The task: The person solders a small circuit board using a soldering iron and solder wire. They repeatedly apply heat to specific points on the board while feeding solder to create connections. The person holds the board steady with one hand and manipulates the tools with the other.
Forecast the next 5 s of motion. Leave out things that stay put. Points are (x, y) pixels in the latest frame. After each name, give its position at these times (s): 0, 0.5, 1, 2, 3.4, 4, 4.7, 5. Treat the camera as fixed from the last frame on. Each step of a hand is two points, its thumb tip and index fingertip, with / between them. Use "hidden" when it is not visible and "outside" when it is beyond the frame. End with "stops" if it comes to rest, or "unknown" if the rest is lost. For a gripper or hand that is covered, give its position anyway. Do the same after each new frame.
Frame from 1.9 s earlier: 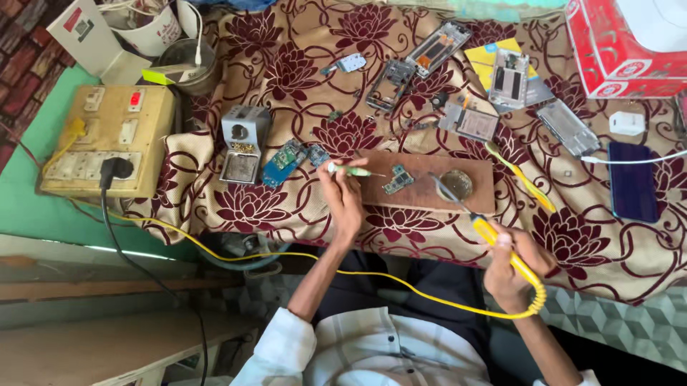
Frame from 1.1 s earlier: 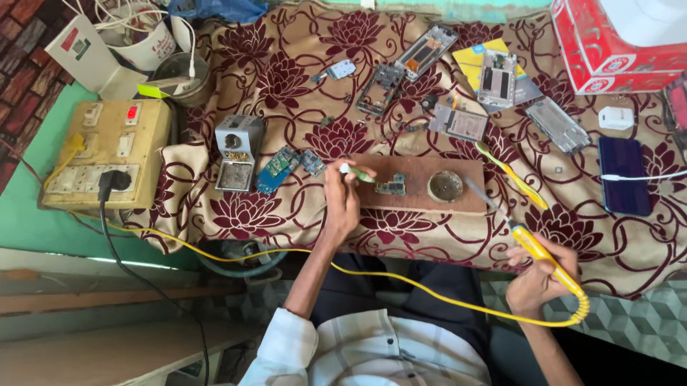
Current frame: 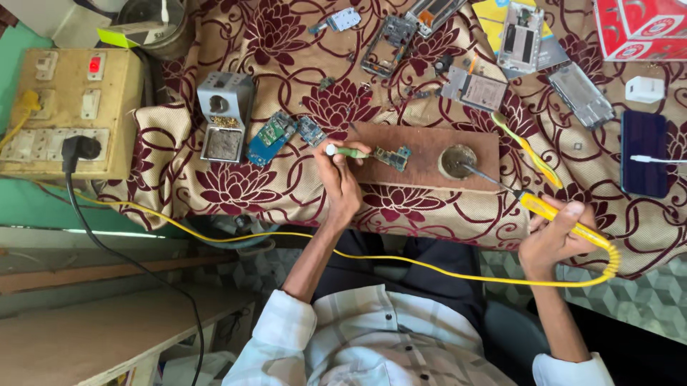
yellow soldering iron: (537, 206) (530, 193) (511, 196) (481, 197) (480, 195) (484, 199) (478, 202) (475, 183)
green screwdriver with white cap: (350, 152) (345, 155) (350, 149) (359, 154) (373, 159) stops
left hand: (337, 150)/(343, 142) (335, 151)/(343, 144) (337, 148)/(340, 145) (345, 154)/(349, 147) (364, 156)/(365, 151) (363, 159)/(364, 152) (364, 156)/(366, 150) (371, 156)/(370, 150)
right hand: (576, 203)/(552, 208) (567, 187)/(544, 196) (533, 195)/(518, 193) (503, 207)/(484, 190) (503, 204)/(485, 189) (508, 205)/(487, 192) (497, 199)/(482, 193) (492, 173)/(481, 177)

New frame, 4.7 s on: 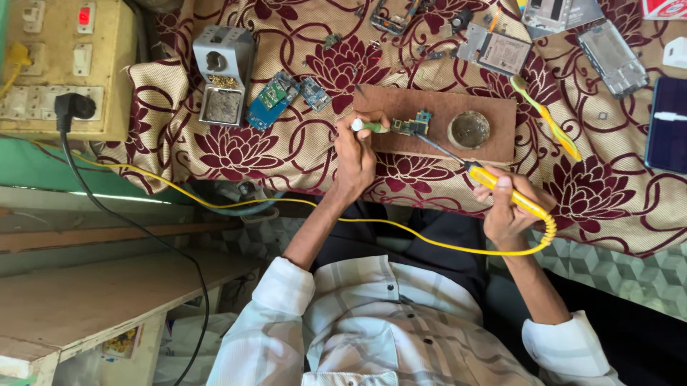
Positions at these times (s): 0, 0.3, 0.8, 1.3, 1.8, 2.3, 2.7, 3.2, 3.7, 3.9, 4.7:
yellow soldering iron: (483, 177) (480, 155) (463, 143) (463, 151) (465, 148) (493, 189) (482, 187) (493, 181) (488, 183) (486, 193) (559, 172)
green screwdriver with white cap: (374, 128) (378, 127) (386, 125) (375, 128) (364, 126) (396, 109) (382, 117) (375, 119) (379, 126) (379, 121) (375, 128)
small L-shaped circuit board: (413, 125) (413, 125) (409, 100) (406, 120) (404, 121) (412, 125) (414, 134) stops
left hand: (365, 126)/(366, 120) (372, 126)/(371, 120) (372, 136)/(384, 117) (367, 124)/(371, 118) (356, 124)/(359, 117) (377, 115)/(391, 98) (364, 119)/(378, 109) (361, 119)/(366, 113) (371, 126)/(370, 122) (366, 128)/(368, 119) (366, 128)/(368, 121)
right hand: (503, 174)/(488, 168) (499, 145)/(487, 149) (473, 140)/(475, 146) (478, 143)/(477, 150) (482, 136)/(481, 150) (515, 188)/(498, 180) (500, 186)/(487, 180) (505, 200)/(499, 173) (508, 197)/(497, 174) (507, 201)/(493, 184) (597, 165)/(568, 166)

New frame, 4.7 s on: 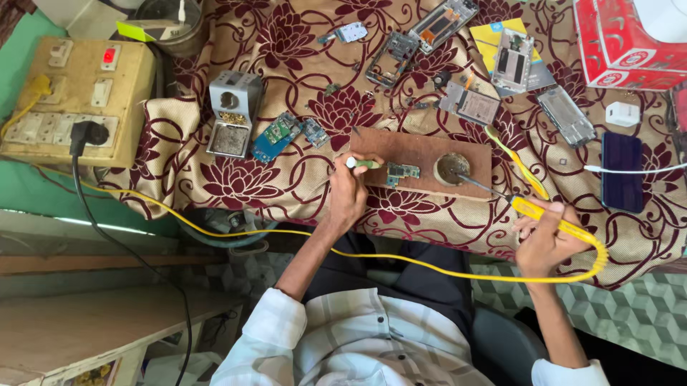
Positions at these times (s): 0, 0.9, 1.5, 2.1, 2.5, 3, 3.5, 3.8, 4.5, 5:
yellow soldering iron: (526, 208) (459, 216) (461, 215) (461, 213) (453, 195) (447, 166) (442, 164) (444, 168) (440, 165) (473, 199)
small L-shaped circuit board: (401, 173) (401, 173) (401, 173) (401, 173) (401, 173) (401, 173) (405, 160) stops
left hand: (358, 163)/(360, 158) (355, 165)/(359, 156) (359, 167)/(361, 159) (356, 170)/(361, 158) (355, 168)/(362, 155) (359, 171)/(365, 156) (362, 182)/(370, 163) (361, 179)/(367, 159) (361, 176)/(365, 160) (359, 164)/(368, 158)
right hand: (556, 202)/(533, 203) (473, 229)/(465, 214) (480, 222)/(468, 211) (477, 213)/(466, 207) (467, 190)/(459, 188) (454, 152)/(461, 171) (450, 153)/(457, 167) (455, 158)/(463, 176) (456, 148)/(460, 174) (492, 190)/(483, 205)

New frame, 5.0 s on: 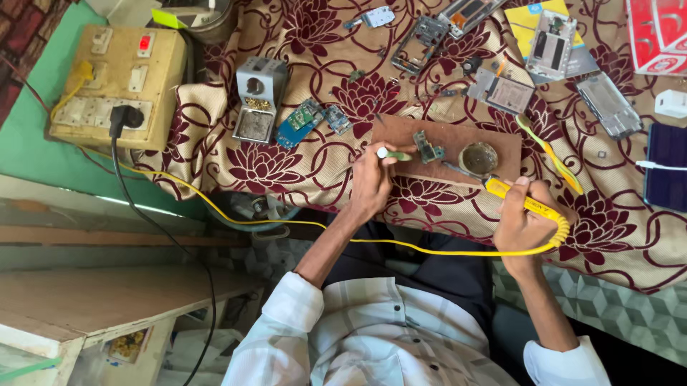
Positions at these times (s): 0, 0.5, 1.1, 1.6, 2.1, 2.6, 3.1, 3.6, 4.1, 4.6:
yellow soldering iron: (499, 189) (503, 196) (510, 203) (554, 194) (537, 204) (472, 214) (481, 214) (479, 214) (480, 214) (473, 204)
green screwdriver with white cap: (397, 155) (409, 132) (386, 151) (377, 153) stops
left hand: (383, 152)/(393, 146) (389, 140)/(405, 126) (376, 147)/(385, 144) (371, 151)/(371, 147) (376, 149)/(377, 144) (373, 153)/(377, 148) stops
right hand: (520, 180)/(510, 196) (521, 191)/(512, 199) (531, 207)/(520, 201) (586, 190)/(562, 199) (569, 195)/(555, 190) (476, 225)/(481, 210) (493, 219)/(486, 205) (491, 220)/(485, 208) (493, 215)/(486, 207) (486, 202)/(480, 198)

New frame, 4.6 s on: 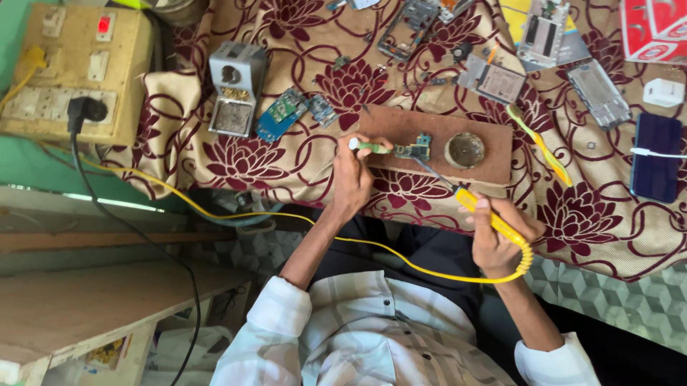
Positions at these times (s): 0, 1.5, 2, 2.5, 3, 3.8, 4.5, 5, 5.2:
yellow soldering iron: (469, 202) (460, 151) (452, 152) (455, 147) (565, 187) (533, 186) (480, 215) (472, 217) (473, 217)
right hand: (482, 199)/(476, 194) (461, 141)/(473, 159) (451, 140)/(466, 158) (452, 131)/(464, 151) (594, 179)/(573, 193) (555, 178)/(542, 192) (489, 226)/(488, 206) (486, 221)/(481, 206) (485, 222)/(482, 209)

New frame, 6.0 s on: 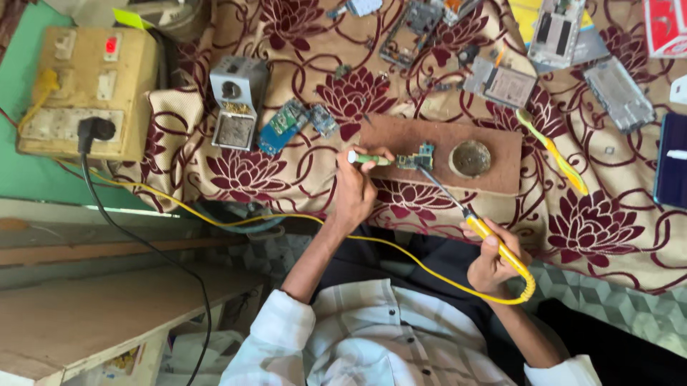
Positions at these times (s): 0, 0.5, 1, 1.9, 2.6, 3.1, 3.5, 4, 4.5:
yellow soldering iron: (479, 226) (479, 222) (466, 227) (463, 189) (469, 127) (474, 148) (504, 195) (558, 208) (532, 196)
right hand: (491, 239)/(489, 224) (491, 231)/(487, 217) (475, 232)/(475, 220) (474, 186)/(480, 198) (475, 124)/(496, 115) (484, 141)/(495, 139) (525, 186)/(510, 188) (589, 209)/(567, 207) (556, 194)/(539, 201)

